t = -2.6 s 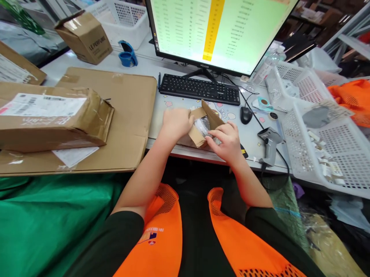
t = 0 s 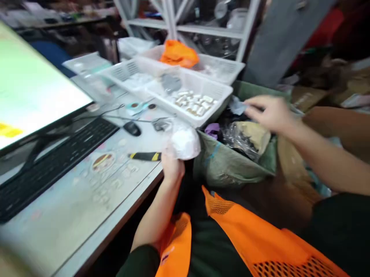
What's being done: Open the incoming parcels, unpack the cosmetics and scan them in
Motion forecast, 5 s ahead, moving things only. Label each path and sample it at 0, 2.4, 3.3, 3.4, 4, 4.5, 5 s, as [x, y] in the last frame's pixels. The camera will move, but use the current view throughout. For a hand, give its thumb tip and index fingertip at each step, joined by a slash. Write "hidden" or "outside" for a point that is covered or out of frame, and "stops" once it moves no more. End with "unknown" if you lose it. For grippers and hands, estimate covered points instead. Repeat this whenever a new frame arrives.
round white cosmetic compact: [185, 143] [194, 156] [131, 213] [120, 218] [87, 248] [101, 243] [104, 238]
right hand: [260, 93]/[258, 101] [194, 159]/[200, 152] [136, 203]/[118, 181] [127, 226]/[101, 201] [95, 273]/[39, 264] [125, 244]/outside [114, 242]/[62, 265]

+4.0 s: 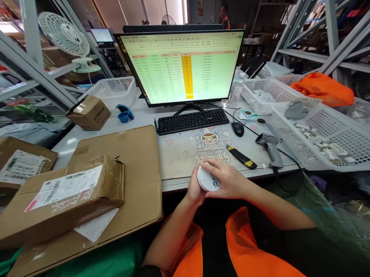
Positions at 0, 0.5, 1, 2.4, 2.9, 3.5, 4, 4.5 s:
round white cosmetic compact: [208, 178] [215, 183] [220, 183] [220, 165] [221, 171] [216, 171] [220, 177] [214, 173]
left hand: [199, 163]/[211, 162] [213, 165]/[225, 169] [216, 162]/[228, 165] [224, 179]/[219, 161] [206, 169]/[214, 160] [205, 167]/[216, 163] [209, 170]/[221, 167] [201, 167]/[215, 165]
right hand: [204, 195]/[199, 164] [225, 200]/[203, 194] [225, 192]/[211, 177] [222, 171]/[219, 172] [239, 166]/[237, 168] [218, 187]/[214, 168] [207, 209]/[221, 174] [217, 208]/[209, 190]

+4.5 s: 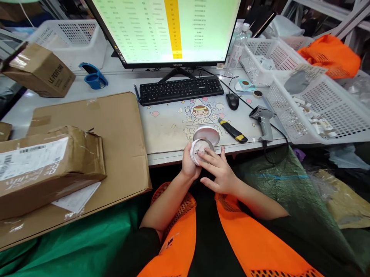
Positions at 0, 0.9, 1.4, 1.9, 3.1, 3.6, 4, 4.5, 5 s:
round white cosmetic compact: [202, 148] [198, 157] [211, 153] [224, 156] [192, 127] [198, 132] [184, 138] [182, 142] [182, 141]
grey handheld barcode scanner: [263, 120] [263, 120] [263, 120] [263, 120] [253, 136] [236, 138] [248, 125] [256, 116] [256, 116]
left hand: [189, 141]/[204, 140] [191, 146]/[201, 141] [207, 157]/[211, 139] [233, 182]/[219, 150] [194, 129]/[182, 120] [199, 134]/[193, 121] [186, 142]/[183, 129] [184, 145]/[176, 133] [184, 146]/[174, 133]
right hand: [204, 180]/[197, 164] [199, 163]/[199, 145] [214, 159]/[215, 142] unknown

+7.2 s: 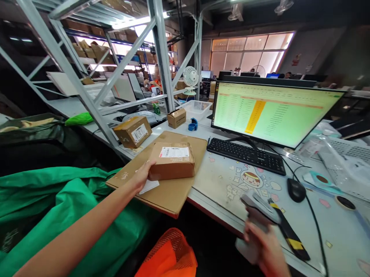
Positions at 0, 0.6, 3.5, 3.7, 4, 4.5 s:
grey handheld barcode scanner: hidden [262, 221] [348, 246] stops
long taped cardboard parcel with shipping label: [172, 160] [207, 167] [152, 162] [198, 166] [228, 184] [226, 178]
black and yellow utility knife: [288, 231] [288, 231] [288, 231] [276, 216] [288, 222] [264, 223]
left hand: [156, 159]/[158, 159] [198, 157]/[200, 144] [146, 163]/[145, 160] [181, 165]/[187, 150] [209, 171]/[223, 158] [228, 209]/[236, 178]

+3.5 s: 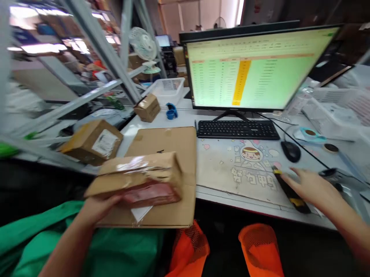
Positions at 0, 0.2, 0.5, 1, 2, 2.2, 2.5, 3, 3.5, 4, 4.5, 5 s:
long taped cardboard parcel with shipping label: [138, 181] [199, 167] [236, 172] [235, 170] [237, 164] [240, 165] [250, 172] [250, 179] [247, 175] [249, 174] [248, 174] [240, 174]
black and yellow utility knife: [291, 191] [287, 184] [302, 187] [285, 207] [290, 197] [311, 208] [308, 198] [299, 221] [278, 225] [287, 223] [324, 219] [273, 190]
left hand: [130, 188]/[127, 182] [178, 175]/[177, 150] [213, 168]/[222, 144] [247, 204]/[246, 166] [243, 186]/[248, 164] [221, 171]/[231, 162] [232, 182]/[229, 161] [231, 174]/[252, 162] [256, 210]/[260, 184] [258, 206]/[265, 185] [251, 199]/[243, 186] [232, 177]/[235, 144]

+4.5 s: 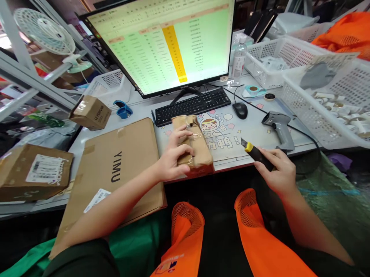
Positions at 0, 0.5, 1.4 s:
long taped cardboard parcel with shipping label: [192, 144] [184, 146] [186, 152]
black and yellow utility knife: [257, 155] [211, 148] [231, 139]
left hand: [197, 163]/[192, 155] [177, 152]/[172, 120] [171, 145]/[174, 140]
right hand: [254, 159]/[254, 146] [211, 153]/[206, 140] [186, 150]/[181, 144]

